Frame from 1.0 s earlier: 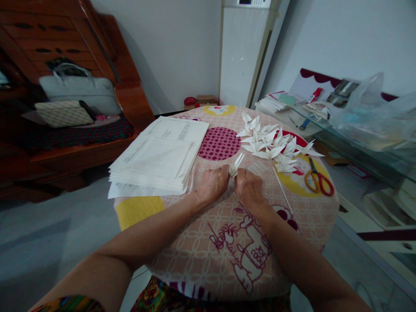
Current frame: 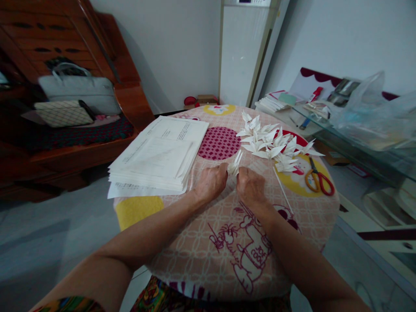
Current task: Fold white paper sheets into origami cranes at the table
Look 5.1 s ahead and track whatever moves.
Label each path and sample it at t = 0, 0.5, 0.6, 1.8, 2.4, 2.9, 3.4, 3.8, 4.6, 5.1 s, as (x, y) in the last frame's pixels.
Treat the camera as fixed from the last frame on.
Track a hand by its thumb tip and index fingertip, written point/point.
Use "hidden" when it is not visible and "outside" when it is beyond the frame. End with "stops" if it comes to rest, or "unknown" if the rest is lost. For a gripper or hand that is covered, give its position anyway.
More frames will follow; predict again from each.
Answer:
white origami paper crane: (234, 166) (234, 166) (234, 167) (235, 167) (231, 170) (231, 175) (232, 175) stops
left hand: (223, 172)/(225, 172) (224, 174)/(227, 173) (225, 174)/(226, 174) (223, 174)/(225, 173) (218, 174)/(223, 162) (224, 182)/(229, 167) (230, 176)/(230, 169) (235, 174)/(234, 172) (231, 171)/(233, 172) (232, 172)/(235, 171)
right hand: (243, 174)/(240, 176) (243, 174)/(240, 175) (242, 174)/(240, 175) (243, 173)/(241, 175) (240, 173)/(235, 164) (241, 184)/(231, 169) (239, 177)/(237, 170) (237, 174)/(234, 175) (236, 174)/(233, 175) (240, 174)/(236, 176)

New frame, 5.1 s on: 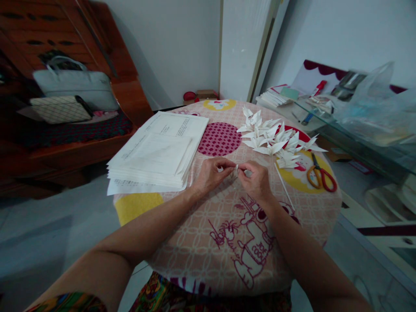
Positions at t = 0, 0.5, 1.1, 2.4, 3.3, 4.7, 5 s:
left hand: (233, 168)/(236, 167) (234, 167)/(234, 169) (230, 169)/(232, 170) (230, 169)/(233, 170) (229, 170)/(232, 171) (233, 166)/(232, 169) (229, 162)/(230, 158)

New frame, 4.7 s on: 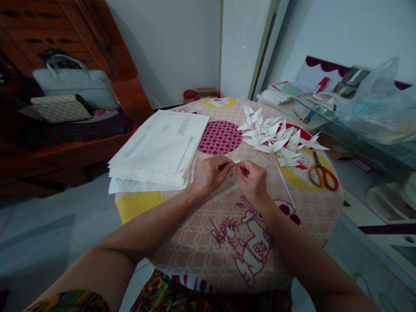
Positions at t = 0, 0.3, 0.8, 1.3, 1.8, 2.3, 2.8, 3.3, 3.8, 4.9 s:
white origami paper crane: (235, 165) (231, 167) (231, 174) (233, 175) (234, 173) (232, 172) (229, 169) (229, 169) (268, 147) (320, 149)
left hand: (234, 164)/(233, 168) (229, 161)/(231, 156) (231, 163)/(230, 166) (233, 165)/(233, 168) (235, 167)/(235, 169) (230, 162)/(231, 163) (229, 160)/(231, 162) (230, 162)/(232, 163) (222, 158)/(225, 155) (221, 161)/(224, 158)
right hand: (239, 168)/(235, 171) (242, 166)/(237, 167) (243, 160)/(242, 165) (240, 159)/(240, 168) (240, 163)/(243, 170) (247, 156)/(245, 166) (241, 167)/(239, 168) (237, 167)/(236, 172) (279, 150)/(275, 154) (332, 152)/(330, 150)

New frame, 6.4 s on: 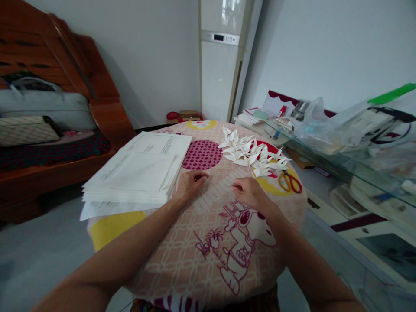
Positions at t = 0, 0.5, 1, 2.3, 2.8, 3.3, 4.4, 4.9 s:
square white paper sheet: hidden (142, 174) (139, 180) (143, 179) (147, 179) (150, 176) (152, 174) (154, 174)
left hand: (205, 178)/(208, 177) (198, 173)/(200, 175) (168, 171)/(164, 166) (149, 172)/(138, 166) (157, 171)/(143, 166) (174, 186)/(179, 169) (172, 185)/(179, 174) (170, 180)/(173, 178)
right hand: (234, 188)/(235, 194) (225, 182)/(226, 187) stops

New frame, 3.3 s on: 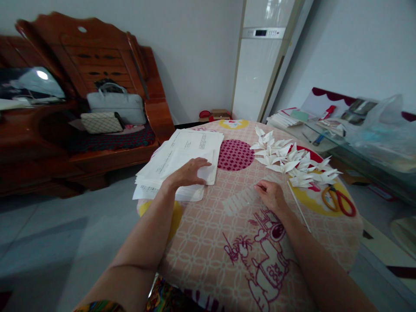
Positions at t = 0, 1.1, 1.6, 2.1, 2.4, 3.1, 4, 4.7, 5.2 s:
square white paper sheet: (187, 170) (189, 168) (191, 168) (197, 159) (216, 164) (240, 187) (248, 191) (245, 190) (244, 189)
left hand: (204, 181)/(210, 165) (203, 181)/(210, 171) (202, 175)/(205, 174) (193, 148)/(191, 151) (198, 146)/(192, 151) (225, 165)/(222, 164) (238, 171)/(241, 181) (230, 192)/(231, 183) (231, 192)/(231, 183)
right hand: (255, 186)/(257, 192) (255, 187)/(256, 192) (255, 187)/(256, 192) (256, 187)/(257, 192) (259, 179)/(258, 186) (263, 184)/(265, 165) (263, 196)/(279, 202) stops

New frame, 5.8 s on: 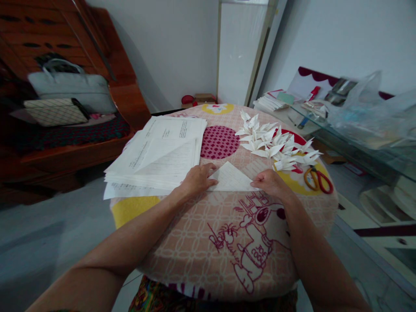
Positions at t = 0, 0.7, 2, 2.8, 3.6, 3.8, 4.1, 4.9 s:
left hand: (215, 182)/(216, 171) (219, 185)/(234, 183) (221, 185)/(234, 182) (220, 192)/(228, 195) (191, 188)/(198, 195) (187, 187)/(193, 195) (188, 178)/(192, 183) (214, 174)/(212, 166)
right hand: (253, 184)/(261, 189) (259, 183)/(263, 187) (266, 189)/(266, 189) (240, 187)/(241, 186) stops

